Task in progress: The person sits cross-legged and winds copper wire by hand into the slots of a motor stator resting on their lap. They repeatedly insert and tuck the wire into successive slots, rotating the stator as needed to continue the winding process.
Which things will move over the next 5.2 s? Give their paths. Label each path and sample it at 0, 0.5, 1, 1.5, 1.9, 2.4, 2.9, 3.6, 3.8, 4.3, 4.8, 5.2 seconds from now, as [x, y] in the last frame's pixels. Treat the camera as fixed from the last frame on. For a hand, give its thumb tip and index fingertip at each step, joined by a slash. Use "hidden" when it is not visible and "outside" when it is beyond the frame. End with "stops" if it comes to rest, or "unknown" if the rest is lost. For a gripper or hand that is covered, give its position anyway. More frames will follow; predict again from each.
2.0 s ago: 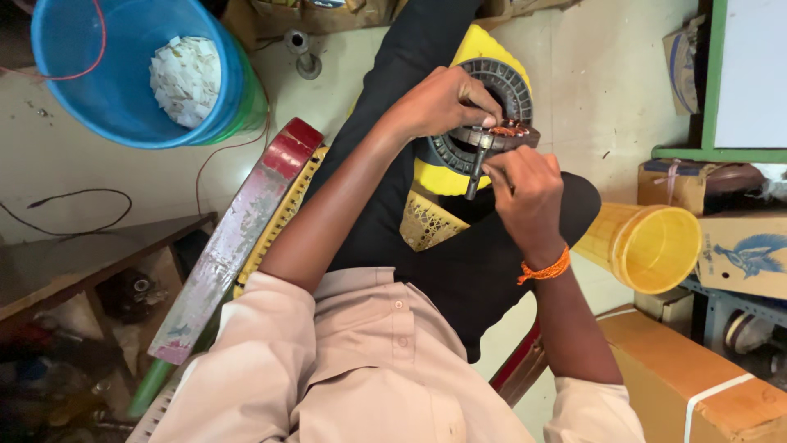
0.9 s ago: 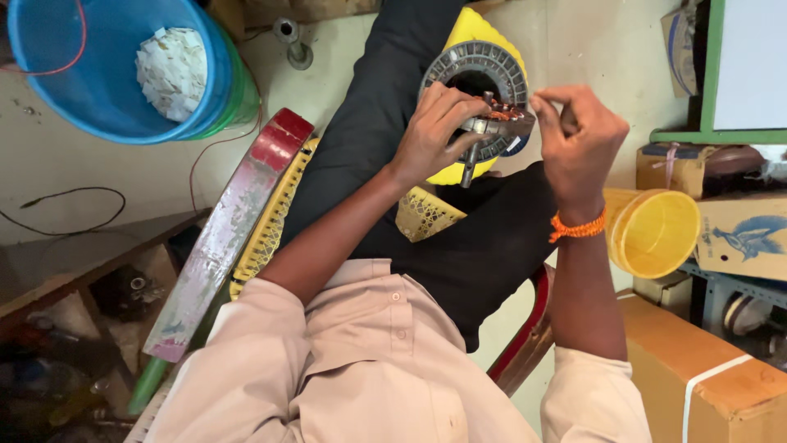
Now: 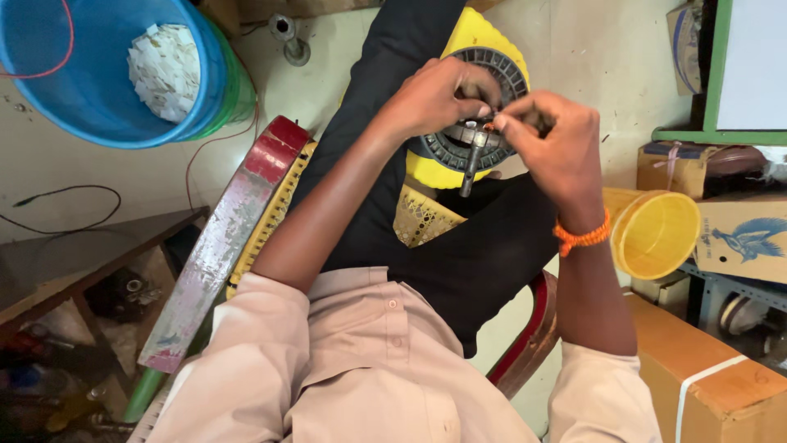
thin copper wire: [494, 123] [484, 148] [481, 185] [515, 124] [513, 128] [507, 75] [486, 128] [488, 178] [525, 166] [509, 104] [488, 93] [476, 142]
left hand: [484, 114]/[494, 98] [481, 114]/[493, 101] [486, 157]/[499, 103] [478, 140]/[477, 111] [477, 143]/[479, 116] [493, 122]/[491, 88] [482, 113]/[492, 104] [483, 144]/[485, 109] [472, 139]/[475, 110] [468, 142]/[470, 109] [484, 104]/[489, 86] [467, 110]/[476, 101]
right hand: [504, 120]/[510, 119] [489, 155]/[491, 150] [491, 192]/[489, 185] [522, 126]/[530, 123] [523, 128]/[530, 126] [511, 68]/[521, 65] [492, 131]/[503, 127] [494, 180]/[499, 177] [529, 172]/[534, 169] [515, 101]/[523, 98] [495, 89]/[507, 84] [487, 151]/[490, 143]

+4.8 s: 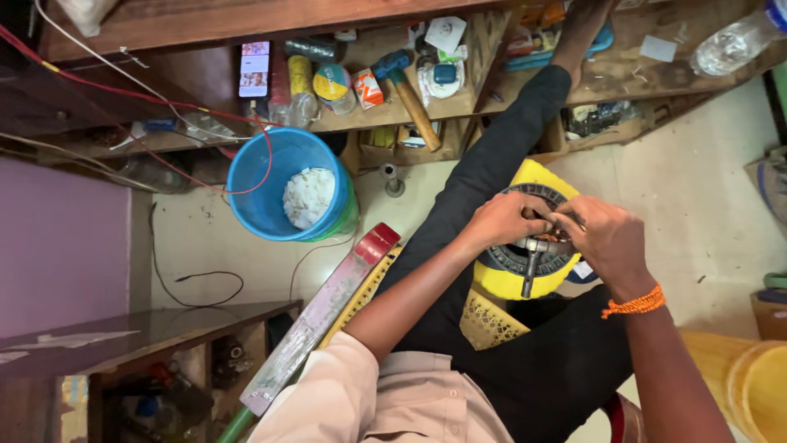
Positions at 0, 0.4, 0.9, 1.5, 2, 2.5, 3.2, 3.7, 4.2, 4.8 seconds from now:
thin copper wire: [548, 219] [538, 256] [533, 273] [575, 282] [558, 236] [560, 206] [541, 254] [539, 294] [568, 255] [578, 242]
left hand: [546, 228]/[551, 215] [530, 231]/[538, 224] [545, 224]/[551, 216] [534, 252]/[539, 227] [532, 258]/[529, 233] [556, 233]/[548, 209] [538, 229]/[546, 224] [544, 265]/[550, 227] [543, 256]/[543, 228] [543, 257]/[539, 231]
right hand: [554, 215]/[564, 212] [546, 263]/[549, 257] [537, 285]/[537, 283] [580, 282]/[590, 293] [571, 240]/[576, 239] [562, 206]/[573, 206] [546, 255]/[551, 251] [541, 299]/[545, 299] [573, 257]/[582, 257] [585, 241]/[592, 244]

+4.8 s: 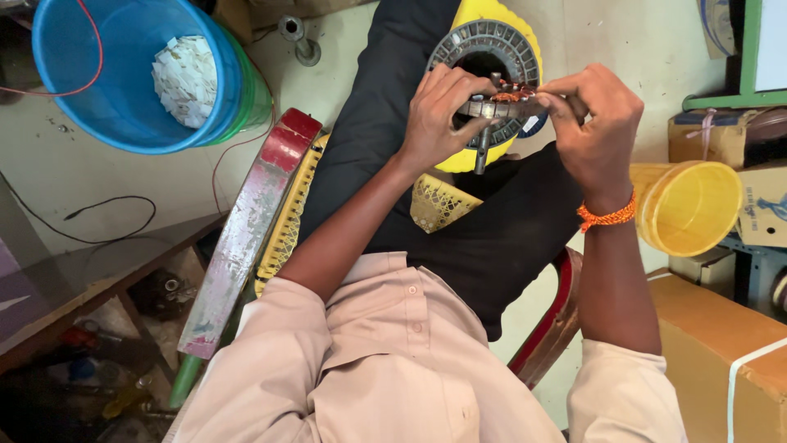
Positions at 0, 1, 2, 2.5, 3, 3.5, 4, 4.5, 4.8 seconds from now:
thin copper wire: [534, 96] [498, 108] [502, 152] [530, 99] [524, 66] [504, 109] [486, 133] [538, 147] [527, 88]
left hand: [493, 119]/[489, 88] [496, 88]/[503, 80] [503, 131]/[507, 85] [497, 118]/[510, 80] [519, 81]/[514, 53] [504, 84]/[514, 73] [500, 80]/[508, 70] [501, 118]/[499, 81] [499, 117]/[491, 83]
right hand: [541, 93]/[549, 96] [505, 113]/[513, 106] [506, 155]/[508, 149] [541, 104]/[547, 101] [528, 61]/[537, 57] [506, 116]/[512, 114] [492, 143]/[484, 134] [544, 147]/[551, 145] [536, 85]/[540, 86]

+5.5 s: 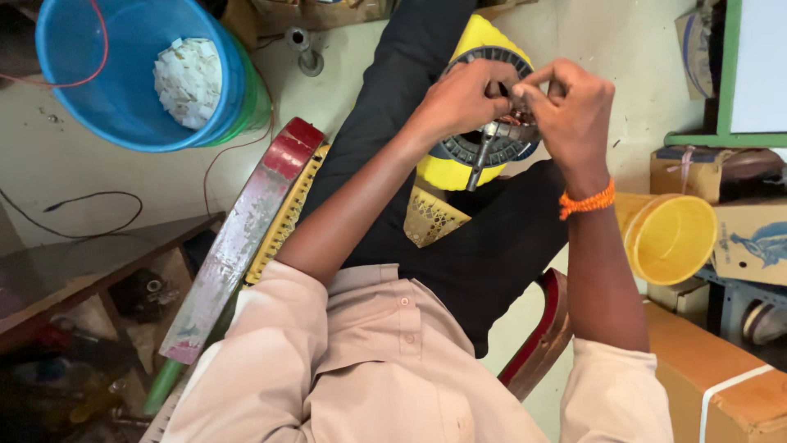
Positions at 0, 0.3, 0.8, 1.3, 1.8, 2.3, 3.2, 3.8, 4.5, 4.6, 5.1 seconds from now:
thin copper wire: [515, 92] [502, 131] [485, 170] [525, 139] [521, 128] [514, 84] [498, 132] [497, 145] [530, 177] [528, 154] [533, 88]
left hand: [514, 102]/[516, 86] [498, 111]/[508, 102] [502, 126]/[509, 96] [491, 141]/[494, 106] [492, 141]/[494, 109] [507, 122]/[505, 91] [496, 110]/[505, 99] [496, 109]/[506, 96] [492, 142]/[496, 104] [489, 143]/[491, 107] [493, 143]/[492, 111]
right hand: [519, 87]/[531, 86] [505, 135]/[512, 133] [486, 176]/[486, 169] [532, 146]/[538, 143] [529, 129]/[535, 129] [518, 79]/[527, 72] [503, 138]/[500, 130] [501, 151]/[501, 150] [533, 179]/[539, 177] [534, 159]/[541, 161] [541, 87]/[544, 86]

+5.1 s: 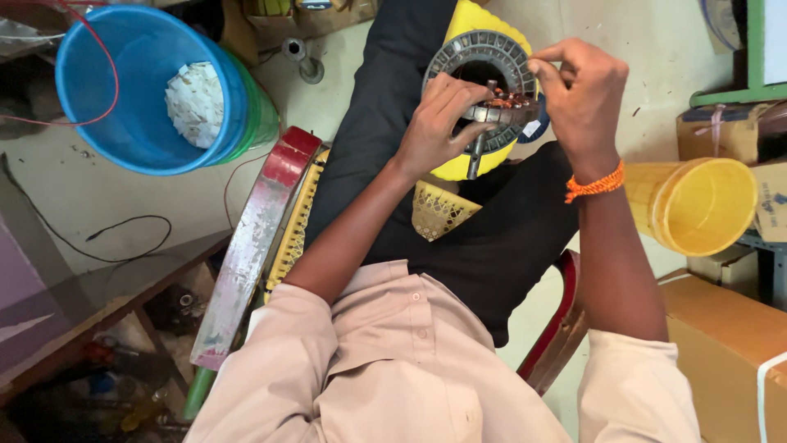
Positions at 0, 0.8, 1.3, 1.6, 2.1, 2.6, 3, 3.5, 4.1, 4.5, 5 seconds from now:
thin copper wire: [529, 65] [507, 112] [484, 146] [502, 165] [527, 99] [525, 91] [530, 88] [518, 61] [501, 115] [483, 155] [540, 135]
left hand: [493, 127]/[487, 94] [494, 94]/[501, 83] [502, 86]/[507, 75] [500, 136]/[504, 91] [495, 126]/[494, 89] [498, 125]/[495, 90] [497, 126]/[494, 92] [520, 90]/[508, 70] [488, 95]/[498, 80] [500, 92]/[505, 72] [495, 125]/[492, 90]
right hand: [537, 63]/[540, 61] [512, 118]/[517, 108] [488, 154]/[484, 149] [512, 166]/[511, 162] [534, 99]/[538, 97] [530, 88]/[537, 86] [536, 85]/[545, 84] [519, 55]/[538, 53] [505, 119]/[507, 117] [486, 162]/[488, 159] [548, 139]/[554, 138]

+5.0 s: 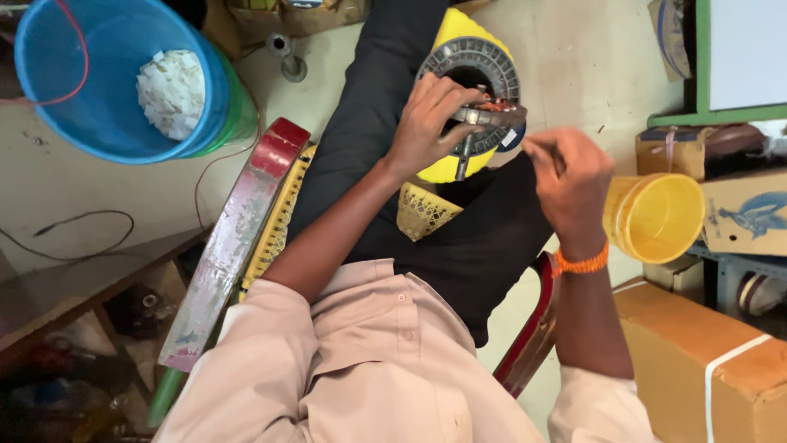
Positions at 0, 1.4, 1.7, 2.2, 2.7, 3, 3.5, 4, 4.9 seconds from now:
thin copper wire: [523, 140] [478, 131] [469, 157] [511, 134] [499, 80] [505, 83] [503, 113] [510, 123] [493, 168]
left hand: [479, 130]/[478, 96] [477, 100]/[486, 89] [482, 99]/[487, 85] [481, 132]/[482, 97] [488, 121]/[479, 90] [495, 93]/[498, 79] [480, 103]/[490, 91] [484, 104]/[492, 92] [483, 130]/[487, 96]
right hand: [530, 145]/[536, 144] [482, 134]/[486, 131] [471, 167]/[471, 165] [513, 137]/[522, 136] [507, 78]/[514, 76] [504, 78]/[518, 77] [507, 118]/[508, 113] [520, 129]/[519, 122] [503, 174]/[500, 168]

